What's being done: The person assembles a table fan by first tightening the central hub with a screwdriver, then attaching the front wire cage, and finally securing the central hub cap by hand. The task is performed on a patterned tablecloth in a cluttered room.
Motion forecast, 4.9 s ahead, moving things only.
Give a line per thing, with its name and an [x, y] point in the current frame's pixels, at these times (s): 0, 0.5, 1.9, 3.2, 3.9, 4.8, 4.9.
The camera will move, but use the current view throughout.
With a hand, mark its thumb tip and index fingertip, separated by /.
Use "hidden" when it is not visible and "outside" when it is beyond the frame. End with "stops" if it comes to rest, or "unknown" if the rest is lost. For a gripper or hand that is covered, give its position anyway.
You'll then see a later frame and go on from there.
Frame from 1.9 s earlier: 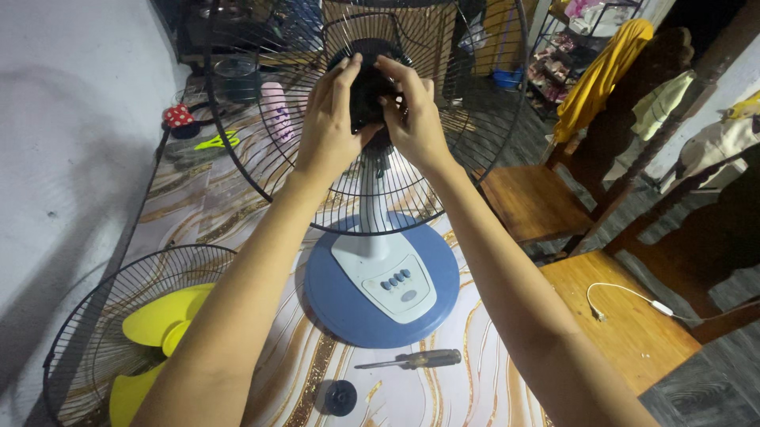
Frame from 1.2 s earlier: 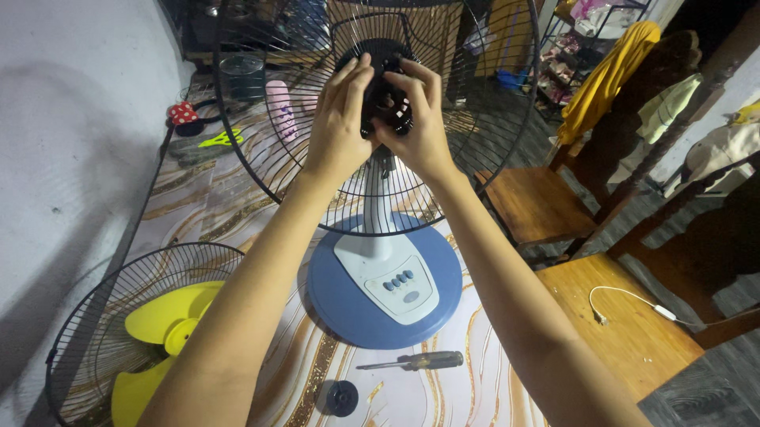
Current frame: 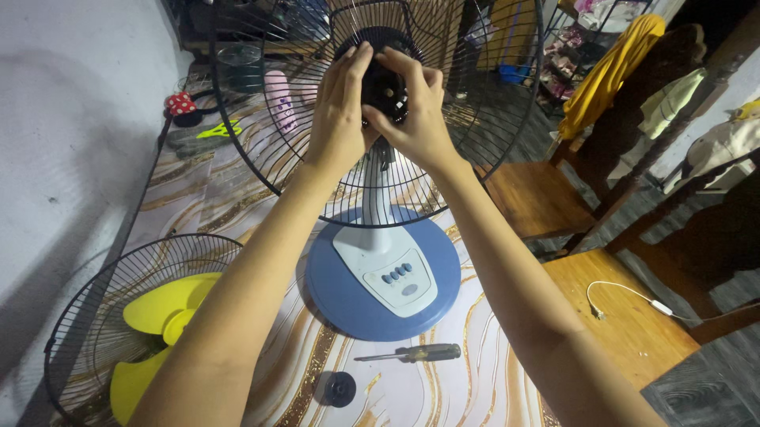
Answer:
left hand: [383, 114]/[366, 49] [380, 114]/[370, 69] [382, 116]/[365, 49] [377, 117]/[362, 45] [389, 118]/[364, 55] [368, 121]/[362, 74] [364, 125]/[359, 71]
right hand: [373, 113]/[387, 51] [379, 114]/[397, 63] [386, 116]/[392, 59] [368, 115]/[371, 66] [401, 102]/[400, 68] [366, 124]/[389, 67] [365, 120]/[386, 67]

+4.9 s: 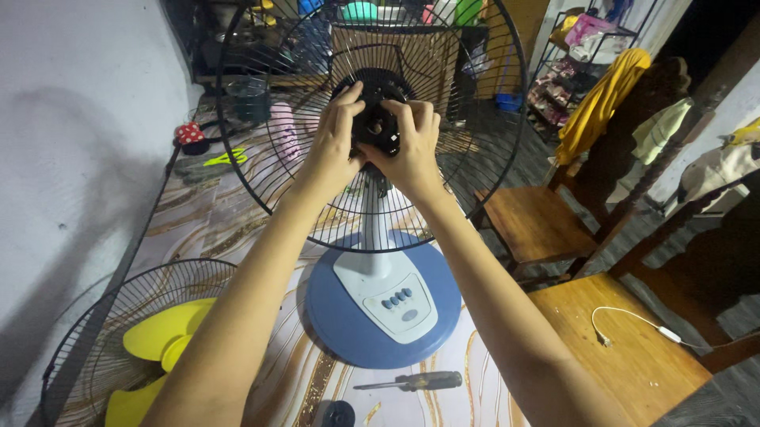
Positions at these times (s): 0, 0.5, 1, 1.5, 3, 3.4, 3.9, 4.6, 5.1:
left hand: [364, 153]/[360, 104] [384, 173]/[375, 159] [365, 160]/[363, 110] [377, 174]/[364, 118] [364, 120]/[365, 103] [368, 117]/[364, 100] [365, 115]/[364, 102] [370, 127]/[366, 95] [380, 130]/[374, 100]
right hand: [366, 149]/[385, 100] [399, 145]/[395, 96] [384, 148]/[384, 92] [405, 133]/[393, 94] [375, 141]/[384, 93] [378, 143]/[384, 94] [376, 140]/[382, 89] [381, 147]/[382, 91] [378, 144]/[405, 106]

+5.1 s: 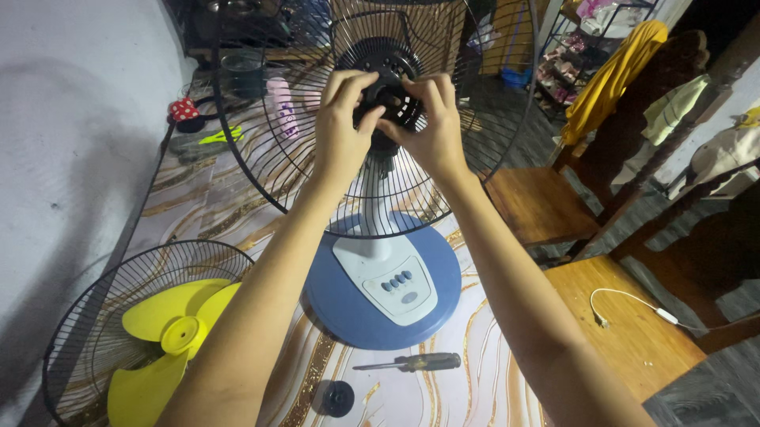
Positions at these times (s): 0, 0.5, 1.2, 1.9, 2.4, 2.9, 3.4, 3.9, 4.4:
left hand: [382, 110]/[375, 78] [381, 111]/[374, 79] [381, 127]/[362, 71] [355, 131]/[354, 71] [358, 140]/[355, 106] [345, 123]/[356, 63] [355, 148]/[357, 93] [358, 148]/[353, 99] [358, 148]/[353, 98]
right hand: [379, 125]/[407, 84] [383, 125]/[398, 79] [404, 114]/[401, 81] [364, 123]/[391, 79] [382, 131]/[375, 65] [369, 123]/[391, 73] [402, 108]/[411, 79] [391, 120]/[405, 76] [359, 123]/[370, 66]

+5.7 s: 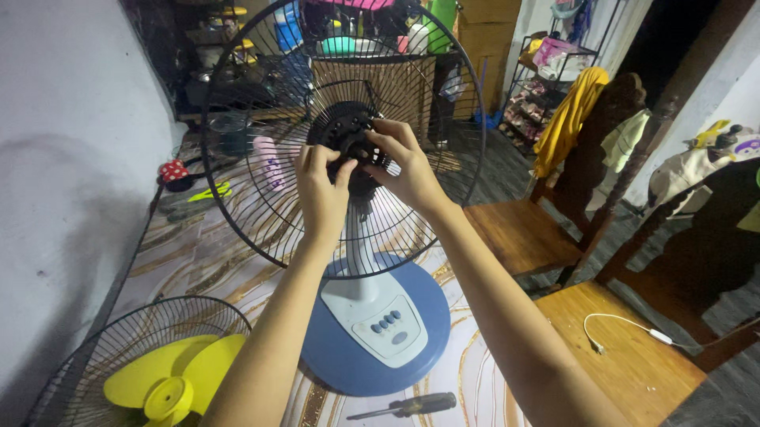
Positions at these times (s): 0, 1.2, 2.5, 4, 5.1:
left hand: [355, 161]/[337, 159] [254, 177]/[224, 149] [254, 191]/[227, 161] [253, 187]/[227, 157] [251, 186]/[226, 155]
right hand: [370, 169]/[367, 129] [349, 170]/[369, 133] [370, 175]/[353, 135] [355, 166]/[372, 133] [353, 169]/[364, 130]

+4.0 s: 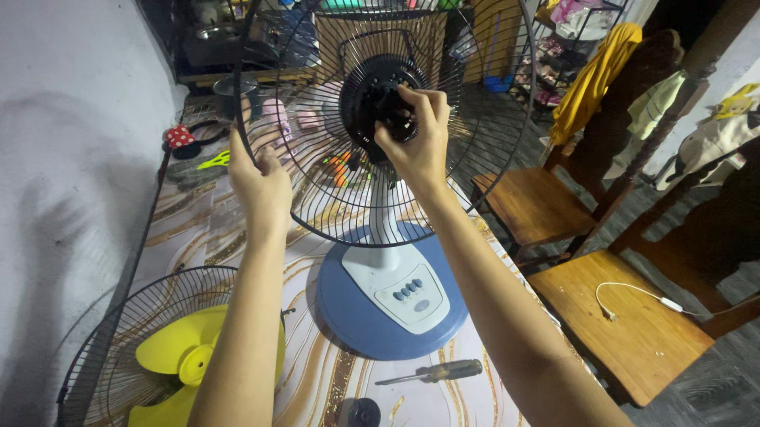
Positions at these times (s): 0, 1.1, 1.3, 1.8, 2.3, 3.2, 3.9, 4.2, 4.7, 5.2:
right hand: [380, 127]/[401, 89] [375, 131]/[390, 87] [393, 137]/[389, 80] [367, 121]/[408, 87] [378, 140]/[396, 82] [366, 126]/[400, 84] [361, 114]/[405, 89] [380, 138]/[378, 89] [369, 128]/[398, 90] [406, 132]/[412, 95]

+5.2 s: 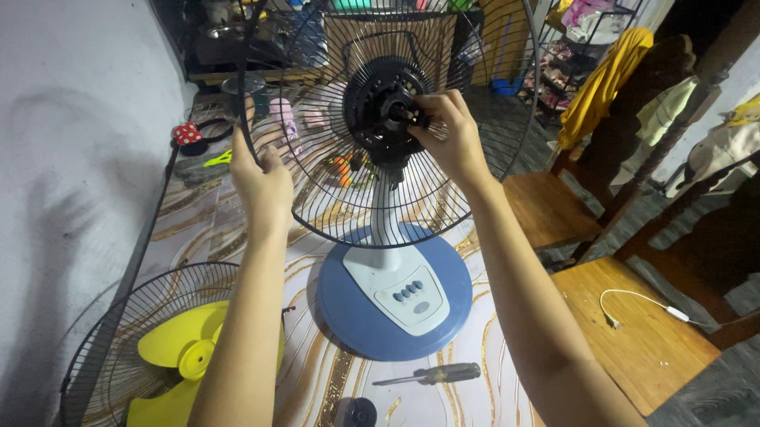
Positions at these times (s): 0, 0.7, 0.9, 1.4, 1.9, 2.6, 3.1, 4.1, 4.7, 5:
right hand: [411, 131]/[419, 94] [410, 116]/[387, 87] [380, 134]/[392, 69] [399, 136]/[433, 95] [430, 118]/[409, 75] [388, 140]/[414, 89] [387, 133]/[402, 86] [402, 140]/[396, 86] [372, 123]/[405, 88] [392, 140]/[380, 95]

